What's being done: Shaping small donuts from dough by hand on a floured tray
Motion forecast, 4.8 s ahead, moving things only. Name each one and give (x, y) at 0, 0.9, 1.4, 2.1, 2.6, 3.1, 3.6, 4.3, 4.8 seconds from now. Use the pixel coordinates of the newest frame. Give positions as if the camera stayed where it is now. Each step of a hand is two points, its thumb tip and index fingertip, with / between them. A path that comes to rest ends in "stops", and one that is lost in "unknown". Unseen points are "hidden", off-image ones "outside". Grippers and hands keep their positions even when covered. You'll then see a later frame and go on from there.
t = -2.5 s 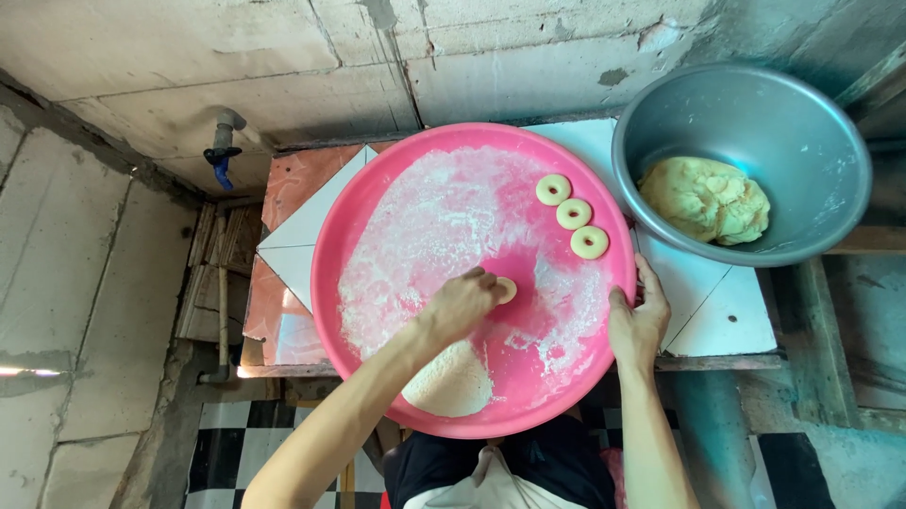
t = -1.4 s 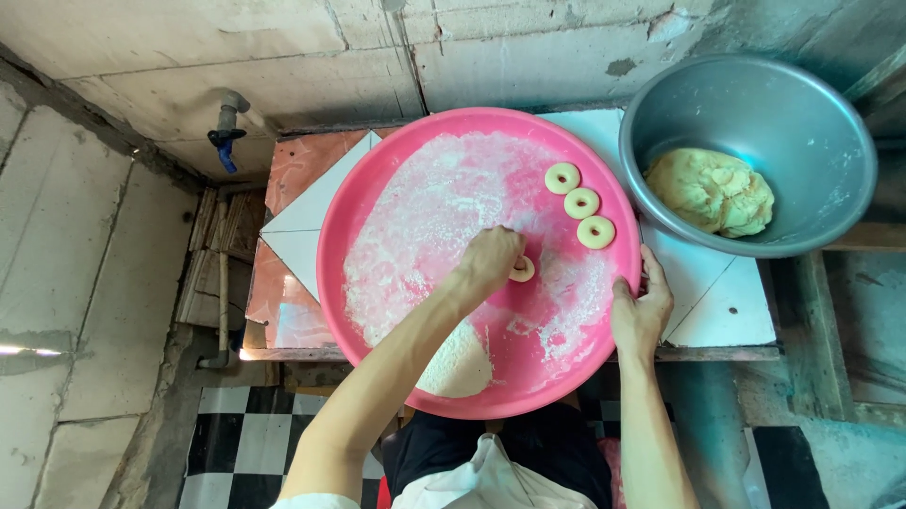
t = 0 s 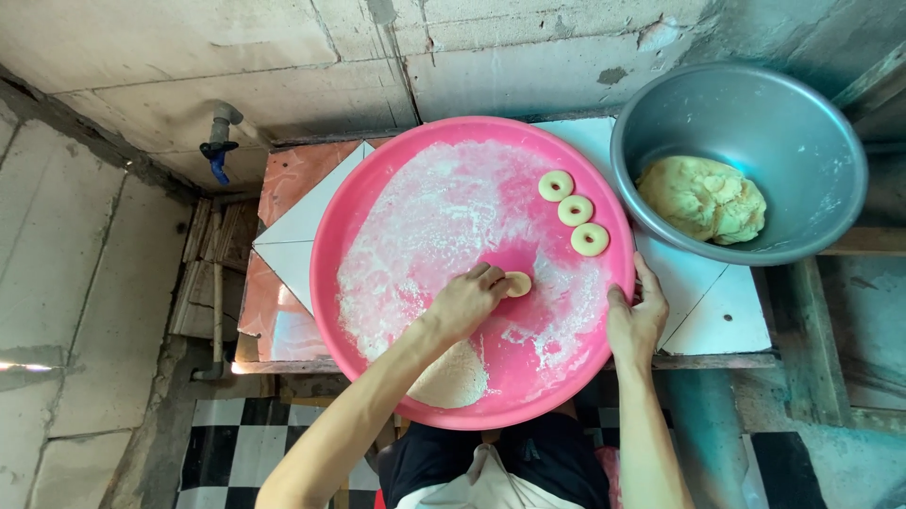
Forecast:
small piece of dough: (517, 284) (515, 281) (496, 277) (503, 274) (507, 278) (514, 268) (507, 273) (500, 282) (507, 283)
left hand: (501, 298)/(503, 289) (503, 290)/(503, 281) (486, 283)/(488, 252) (493, 273)/(489, 265) (495, 291)/(493, 282) (508, 275)/(508, 268) (506, 277)/(504, 253) (482, 300)/(496, 289) (504, 283)/(506, 284)

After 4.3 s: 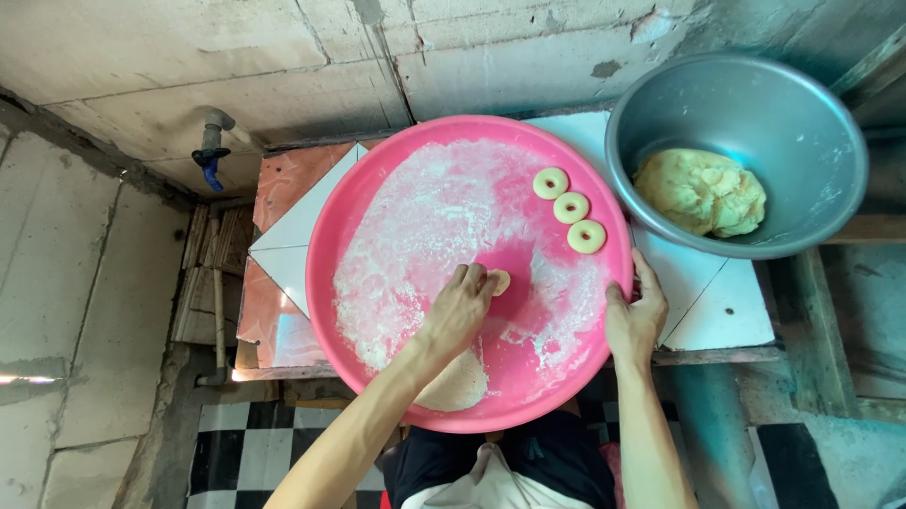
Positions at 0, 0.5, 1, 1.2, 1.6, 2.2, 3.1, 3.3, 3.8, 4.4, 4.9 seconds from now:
left hand: (479, 300)/(492, 288) (501, 282)/(503, 283) (511, 280)/(505, 274) (505, 270)/(502, 267) (417, 272)/(414, 263) (351, 252)/(308, 231) (336, 223)/(328, 222) (336, 223)/(329, 222) (333, 220)/(323, 215) stops
right hand: (611, 285)/(633, 248) (611, 284)/(633, 248) (610, 285)/(632, 248) (612, 285)/(634, 249) (614, 290)/(613, 258) (506, 285)/(483, 275) (463, 280)/(457, 247) (447, 258)/(443, 224) (447, 259)/(445, 217) (440, 305)/(436, 260) (418, 310)/(413, 272)

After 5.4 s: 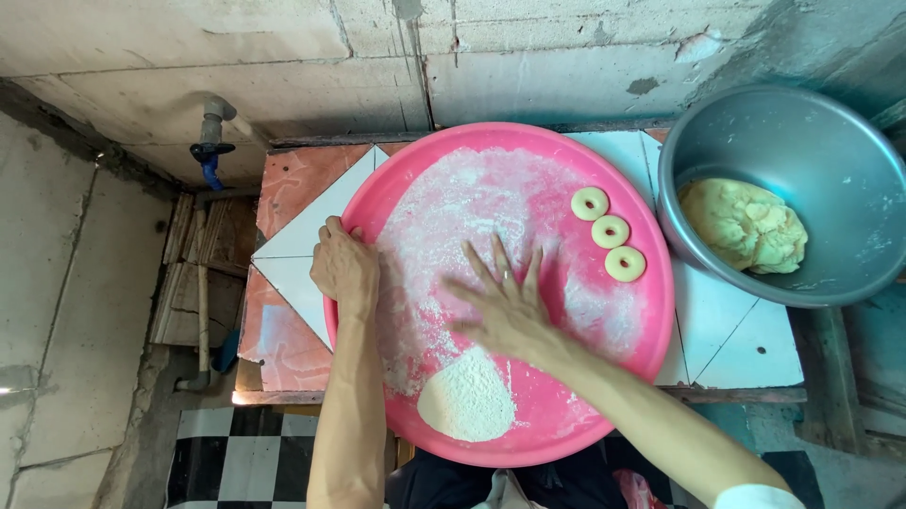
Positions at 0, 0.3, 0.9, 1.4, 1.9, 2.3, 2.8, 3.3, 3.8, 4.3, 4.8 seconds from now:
right hand: (444, 325)/(439, 280) (478, 333)/(474, 287) (440, 323)/(435, 277) (452, 304)/(452, 259) (483, 294)/(481, 249) (475, 289)/(472, 248) (484, 286)/(484, 238) (496, 307)/(493, 266) (564, 269)/(556, 249) (478, 283)/(481, 237) (483, 294)/(478, 249)

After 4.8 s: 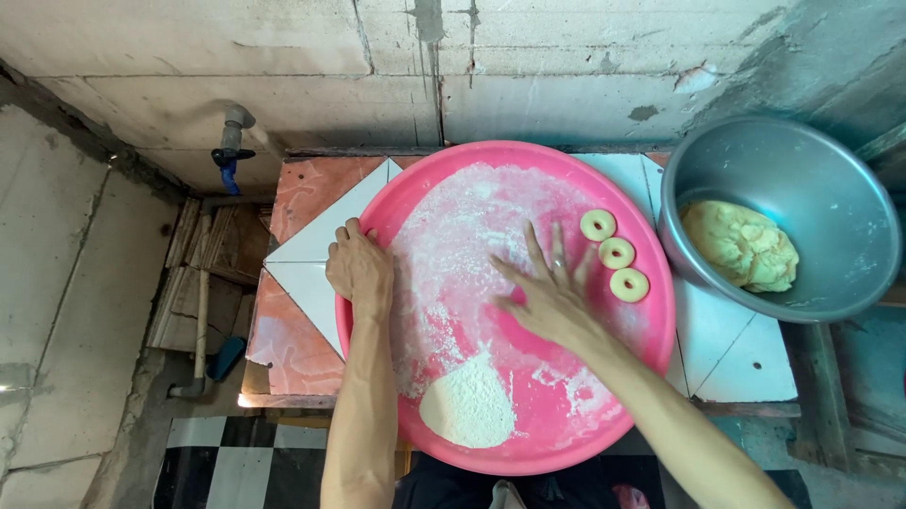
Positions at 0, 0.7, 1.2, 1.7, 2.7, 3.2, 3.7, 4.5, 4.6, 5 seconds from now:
right hand: (492, 302)/(488, 259) (443, 337)/(436, 292) (454, 316)/(451, 273) (472, 305)/(472, 264) (534, 357)/(513, 313) unknown

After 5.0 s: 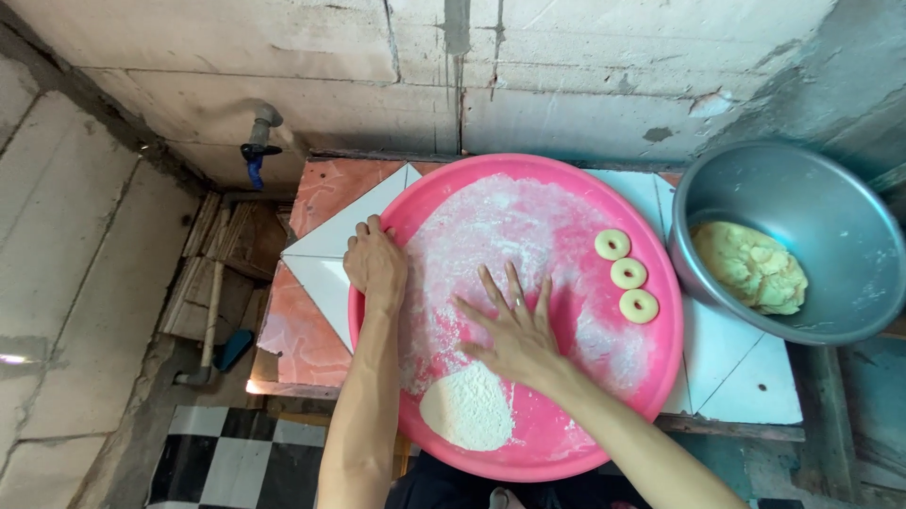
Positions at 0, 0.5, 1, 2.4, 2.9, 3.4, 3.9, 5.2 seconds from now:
right hand: (458, 341)/(455, 296) (460, 328)/(457, 284) (474, 310)/(475, 274) (483, 302)/(486, 263) (493, 295)/(496, 254) (496, 303)/(495, 258) (506, 313)/(508, 270) (483, 319)/(477, 271)

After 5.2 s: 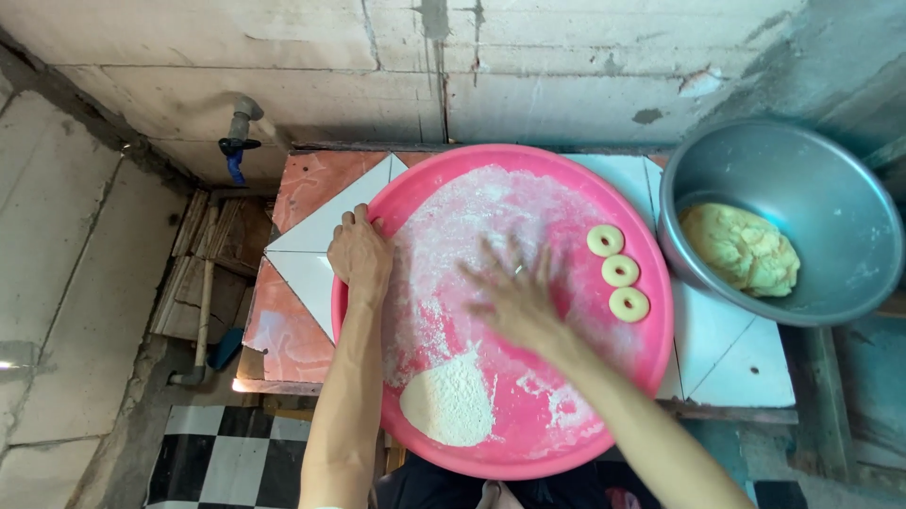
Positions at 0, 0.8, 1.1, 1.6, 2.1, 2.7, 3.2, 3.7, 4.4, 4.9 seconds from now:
left hand: (377, 220)/(366, 213) (378, 219)/(368, 211) (378, 217)/(369, 211) (380, 217)/(370, 210) (396, 217)/(363, 199) (591, 318)/(569, 258) (594, 344)/(563, 261) (598, 345)/(576, 269) (587, 341)/(613, 288) (600, 339)/(621, 284)
right hand: (466, 310)/(460, 261) (449, 363)/(438, 310) (488, 339)/(485, 273) (499, 306)/(513, 254) (680, 330)/(694, 318) (666, 343)/(684, 317) (665, 344)/(682, 317) (664, 343)/(681, 317) (661, 343)/(677, 320) (663, 345)/(675, 325)

